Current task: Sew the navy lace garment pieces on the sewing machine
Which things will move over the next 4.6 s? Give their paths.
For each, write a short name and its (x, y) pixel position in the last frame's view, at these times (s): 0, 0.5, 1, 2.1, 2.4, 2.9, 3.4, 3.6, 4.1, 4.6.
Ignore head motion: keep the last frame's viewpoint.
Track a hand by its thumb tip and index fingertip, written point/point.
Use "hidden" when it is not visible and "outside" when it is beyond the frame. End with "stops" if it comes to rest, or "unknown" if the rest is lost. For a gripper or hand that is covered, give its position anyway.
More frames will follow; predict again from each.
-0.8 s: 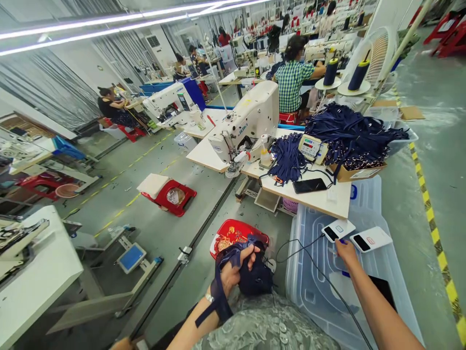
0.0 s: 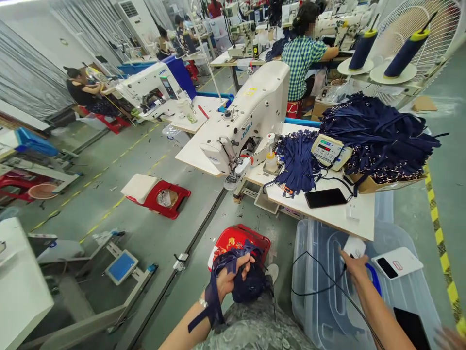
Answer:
bundle of navy lace pieces: (239, 277) (239, 272) outside outside outside (42, 335) (77, 223) (93, 207) (91, 164) (96, 151)
white power bank with cable: (354, 249) (327, 297) outside (54, 319) outside (7, 223) (70, 148) (81, 136) (126, 130) (151, 120)
left hand: (249, 253)/(252, 263) (250, 251)/(253, 262) (234, 317)/(237, 324) outside outside (36, 316)/(39, 311) (71, 218)/(74, 216) (85, 200)/(88, 199) (91, 157)/(93, 158) (97, 144)/(101, 146)
right hand: (338, 252)/(363, 256) (325, 294)/(327, 284) (323, 316)/(323, 284) unknown

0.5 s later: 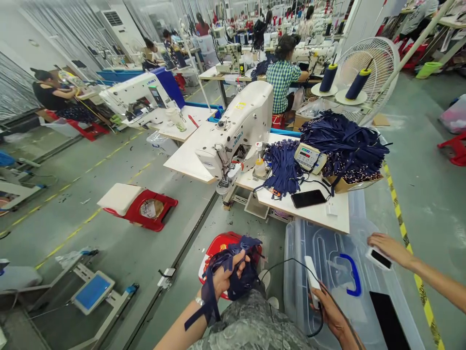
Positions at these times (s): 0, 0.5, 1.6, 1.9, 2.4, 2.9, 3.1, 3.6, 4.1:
bundle of navy lace pieces: (234, 271) outside outside outside outside (50, 239) (69, 220) (68, 174) (73, 161)
white power bank with cable: (312, 279) (326, 339) (48, 328) outside outside (55, 156) (67, 144) (112, 138) (139, 129)
left hand: (244, 250)/(247, 262) (231, 315)/(234, 323) outside outside outside (42, 234)/(45, 231) (59, 213)/(63, 212) (67, 167)/(70, 167) (76, 152)/(80, 154)
right hand: (313, 286)/(315, 278) (312, 305)/(311, 278) unknown

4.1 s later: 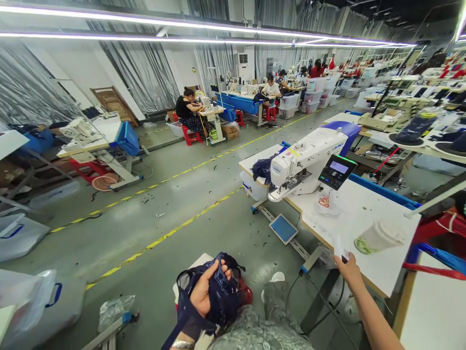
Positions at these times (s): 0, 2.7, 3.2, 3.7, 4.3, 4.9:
bundle of navy lace pieces: (216, 292) hidden hidden (237, 197) (243, 194) (240, 199)
white power bank with cable: (340, 249) hidden hidden (338, 226) stops

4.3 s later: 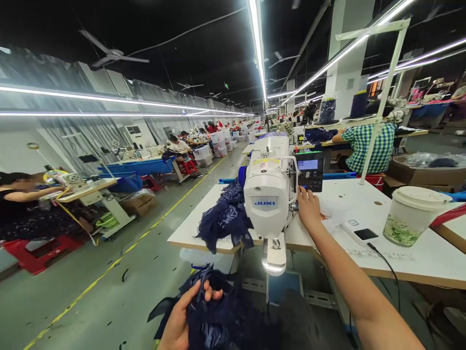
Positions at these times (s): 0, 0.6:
bundle of navy lace pieces: (215, 313) (217, 346)
right hand: (303, 198)/(298, 186) (319, 215)/(320, 217)

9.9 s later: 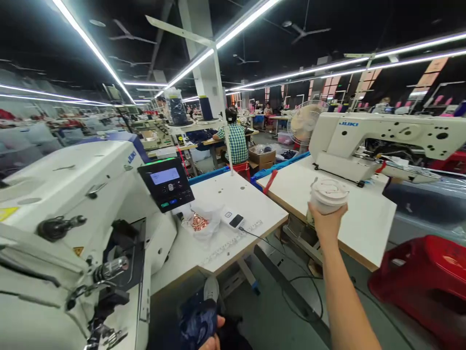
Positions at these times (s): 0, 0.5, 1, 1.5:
lidded paper cup with green print: (327, 199) (339, 194) hidden hidden
right hand: (309, 204)/(345, 197) (319, 198)/(352, 192) (257, 248)/(256, 248) outside

